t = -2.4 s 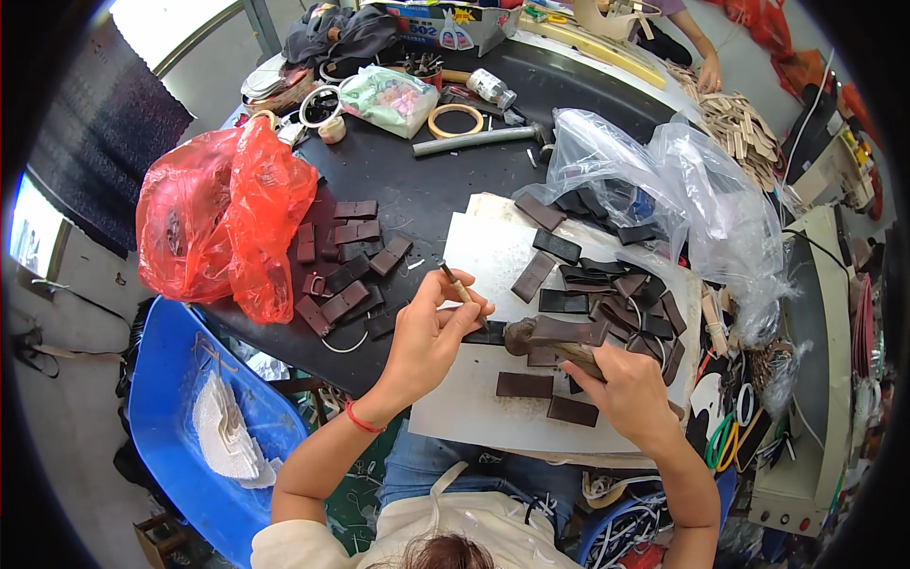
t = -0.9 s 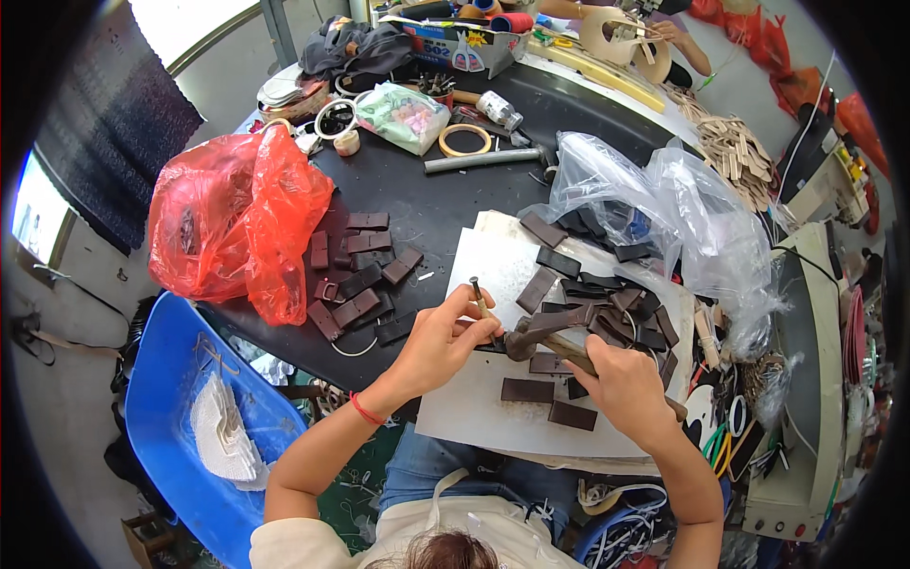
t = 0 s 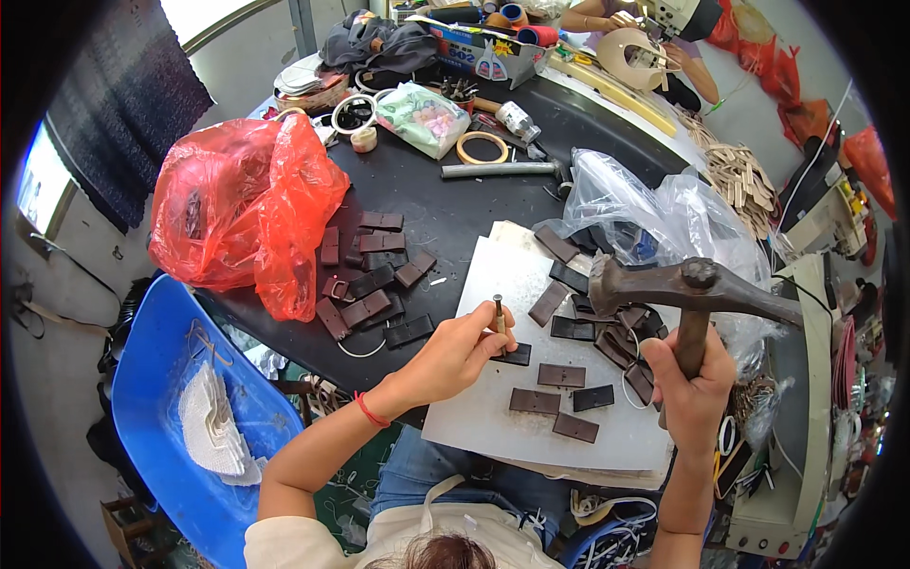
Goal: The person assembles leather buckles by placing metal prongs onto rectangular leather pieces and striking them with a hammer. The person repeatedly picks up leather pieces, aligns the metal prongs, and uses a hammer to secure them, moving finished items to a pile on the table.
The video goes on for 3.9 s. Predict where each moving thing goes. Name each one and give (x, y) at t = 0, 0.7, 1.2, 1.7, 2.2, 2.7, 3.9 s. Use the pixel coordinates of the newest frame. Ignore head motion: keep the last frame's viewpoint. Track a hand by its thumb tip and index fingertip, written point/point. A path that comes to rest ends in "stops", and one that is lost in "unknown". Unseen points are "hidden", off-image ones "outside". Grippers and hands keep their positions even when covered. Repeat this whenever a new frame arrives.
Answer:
hammer with wooden handle: (692, 320) (675, 377) (691, 429) stops
slim metal punch: (499, 317) (487, 297) (513, 362) hidden hidden hidden (522, 385)
left hand: (504, 338)/(499, 333) (500, 323)/(496, 306) (519, 419)/(542, 348) (356, 286)/(360, 254) (420, 296)/(427, 259) (542, 246)/(562, 231) (498, 390)/(517, 383)
right hand: (645, 341)/(664, 350) (665, 393)/(683, 389) (615, 437)/(638, 412) (354, 309)/(379, 263) (449, 452)/(449, 388) (550, 241)/(574, 225) (522, 430)/(534, 408)

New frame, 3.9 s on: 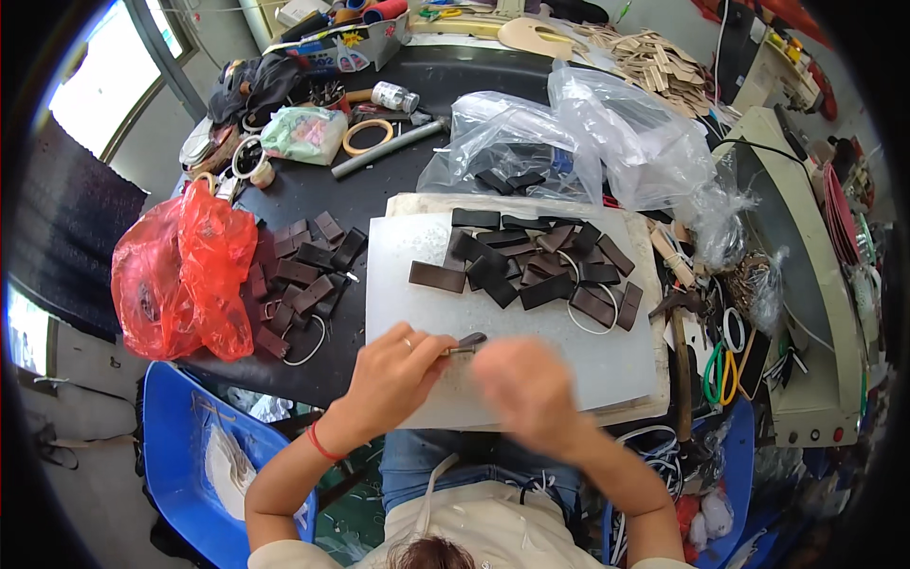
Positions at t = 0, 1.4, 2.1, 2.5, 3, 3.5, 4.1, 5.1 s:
hammer with wooden handle: (680, 339) (680, 339) (680, 339) (680, 339) (688, 332) (697, 299) (549, 276) (509, 304)
slim metal punch: (458, 349) (449, 243) (421, 282) (399, 257) (377, 279) (405, 278) (426, 273) (430, 279)
brown leather piece: hidden (464, 257) (444, 298) (437, 308) stops
black leather piece: hidden (477, 254) (527, 327) stops
left hand: (437, 360)/(449, 348) (461, 267)/(438, 250) (432, 300)/(428, 287) (392, 287)/(400, 256) (389, 289)/(392, 268) (420, 287)/(421, 275) (436, 292)/(431, 284) (438, 301)/(434, 287)
right hand: (466, 395)/(468, 370) (494, 278)/(494, 251) (552, 328)/(545, 308) (690, 339)/(697, 326) (689, 348)/(695, 346) (696, 330)/(694, 333) (565, 305)/(577, 296) (528, 332)/(560, 318)

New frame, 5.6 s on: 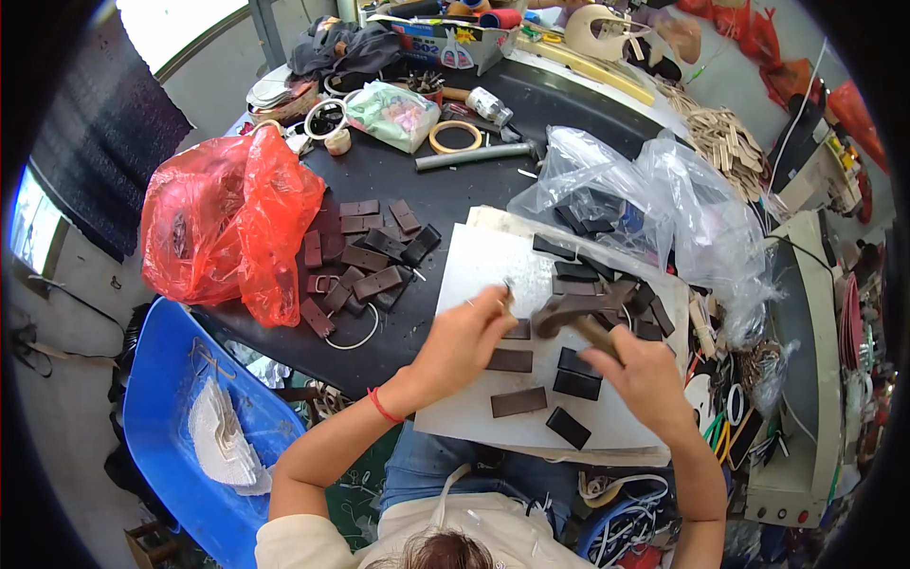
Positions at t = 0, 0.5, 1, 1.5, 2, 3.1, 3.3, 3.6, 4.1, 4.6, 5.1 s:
hammer with wooden handle: (591, 329) (578, 350) (704, 359) (575, 380) (727, 343) (602, 405) (763, 378) (610, 394) (593, 411) (642, 394) (639, 467)
slim metal punch: (506, 299) (480, 324) (530, 351) (490, 326) (524, 356) (516, 377) (544, 382) (527, 368) (512, 374) (536, 390) (567, 382)
left hand: (507, 323)/(501, 307) (492, 340)/(492, 326) (509, 366)/(514, 349) (497, 345)/(495, 331) (501, 372)/(510, 357) (517, 389)/(518, 379) (524, 399)/(531, 380) (520, 385)/(520, 371) (516, 392)/(517, 377) (527, 403)/(532, 380) (570, 398)/(572, 377)
right hand: (589, 352)/(618, 350) (570, 374)/(604, 371) (641, 380)/(659, 368) (568, 400)/(606, 397) (660, 361)/(666, 371) (596, 419)/(628, 415) (677, 399)/(684, 396) (603, 410)/(638, 405) (585, 425)/(619, 422) (621, 415)/(649, 407) (619, 482)/(649, 483)

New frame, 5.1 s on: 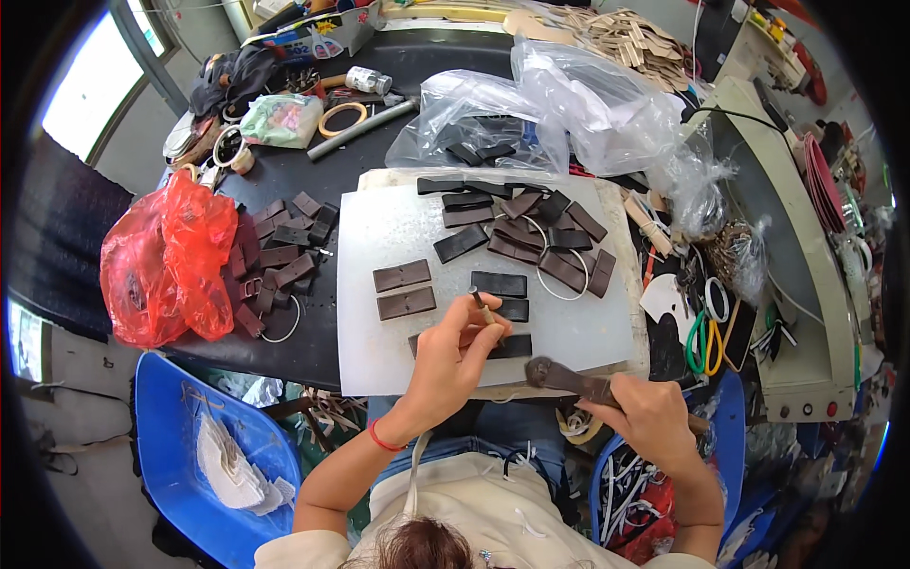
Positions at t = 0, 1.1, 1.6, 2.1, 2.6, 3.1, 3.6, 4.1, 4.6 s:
hammer with wooden handle: (591, 388) (784, 305) (574, 351) (602, 320) (578, 346) (578, 318) (748, 268) (574, 317) (573, 319)
slim metal punch: (485, 312) (524, 322) (473, 303) (514, 328) (480, 302) (477, 264) (522, 288) (489, 268) (485, 273)
left hand: (493, 328)/(489, 305) (507, 340)/(511, 319) (491, 322)/(484, 306) (506, 349)/(506, 325) (489, 316)/(479, 297) (492, 281)/(487, 261) (506, 308)/(510, 288) (498, 286)/(494, 267) (492, 290)/(491, 274)
right hand: (586, 410)/(622, 405) (716, 335)/(693, 327) (572, 376)/(608, 367) (610, 351)/(639, 347) (581, 367)/(616, 362) (576, 342)/(611, 339) (638, 292)/(652, 291) (573, 341)/(609, 337) (575, 341)/(611, 339)

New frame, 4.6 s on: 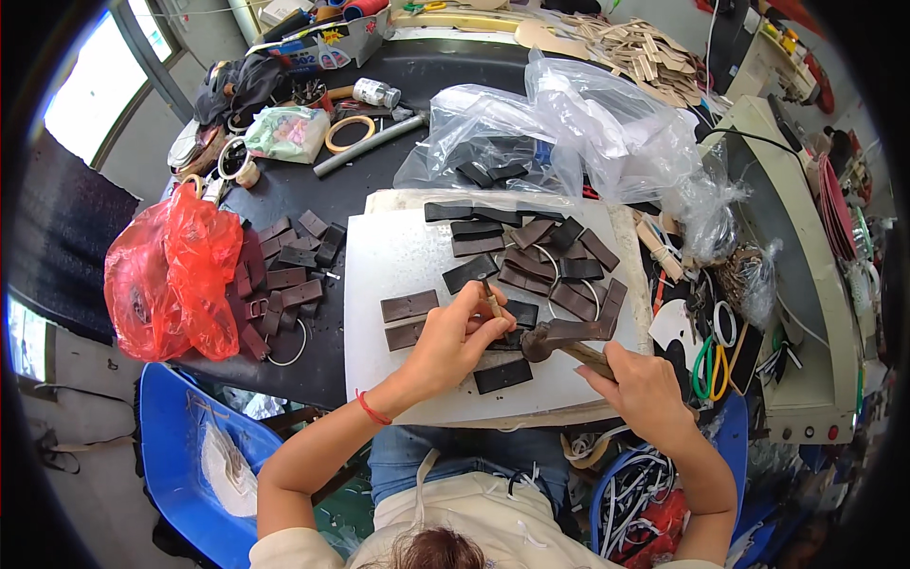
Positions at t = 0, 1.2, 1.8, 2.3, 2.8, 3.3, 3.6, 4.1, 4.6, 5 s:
hammer with wooden handle: (580, 350) (578, 328) (649, 248) (576, 318) (602, 297) (667, 295) (663, 314) (665, 323) stops
slim metal punch: (493, 303) (480, 268) (529, 281) (494, 268) (505, 280) (499, 261) (516, 323) (328, 336) (351, 253) (452, 180)
left hand: (500, 321)/(499, 303) (497, 281)/(492, 269) (513, 303)/(512, 291) (505, 287)/(501, 278) (510, 303)/(511, 292) (507, 282)/(499, 272) (506, 330)/(513, 305) (336, 331)/(338, 305) (351, 234)/(355, 218) (452, 189)/(445, 190)
right hand: (582, 373)/(617, 371) (580, 347)/(612, 344) (657, 271)/(664, 288) (578, 344)/(613, 338) (604, 319)/(636, 318) (658, 316)/(677, 312) (645, 342)/(662, 325) (353, 372)/(355, 314) (380, 443)/(360, 383) (485, 178)/(499, 169)

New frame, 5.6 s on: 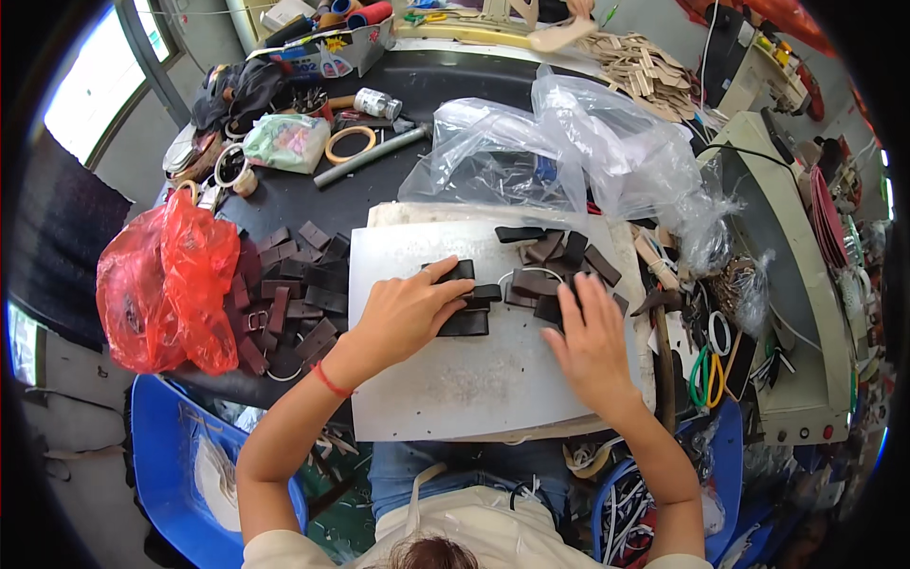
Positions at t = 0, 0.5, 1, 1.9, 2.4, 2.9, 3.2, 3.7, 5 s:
hammer with wooden handle: (663, 336) (663, 336) (663, 336) (663, 336) (663, 336) (663, 336) (669, 326) (611, 301) (667, 191)
slim metal punch: (433, 240) (413, 285) (409, 277) (403, 264) (409, 308) (354, 295) (382, 290) (405, 292) (441, 301)
black leather piece: (464, 324) (464, 324) (448, 335) (496, 393) stops
black leather piece: (481, 293) (438, 277) (444, 399) (446, 413) stops
black leather piece: (455, 270) (416, 278) (416, 278) (423, 272) (422, 313) (399, 321) stops
black leather piece: (552, 309) (566, 311) (566, 311) (508, 365) (516, 361) stops
black leather piece: hidden (585, 281) (585, 281) (585, 281) (577, 276) (507, 331) stops
left hand: (458, 302)/(465, 283) (420, 294)/(417, 280) (420, 385)/(418, 373) (417, 283)/(410, 266) (418, 321)/(416, 304) (359, 301)/(358, 280) (397, 299)/(387, 283) (412, 308)/(406, 301) (430, 325)/(426, 312)
right hand: (552, 331)/(562, 290) (476, 438)/(494, 362) (474, 361)/(468, 337) (527, 360)/(519, 342) (592, 295)/(591, 276) (622, 321)/(620, 305) (667, 342)/(673, 334) (618, 326)/(622, 321) (557, 258)/(568, 270)

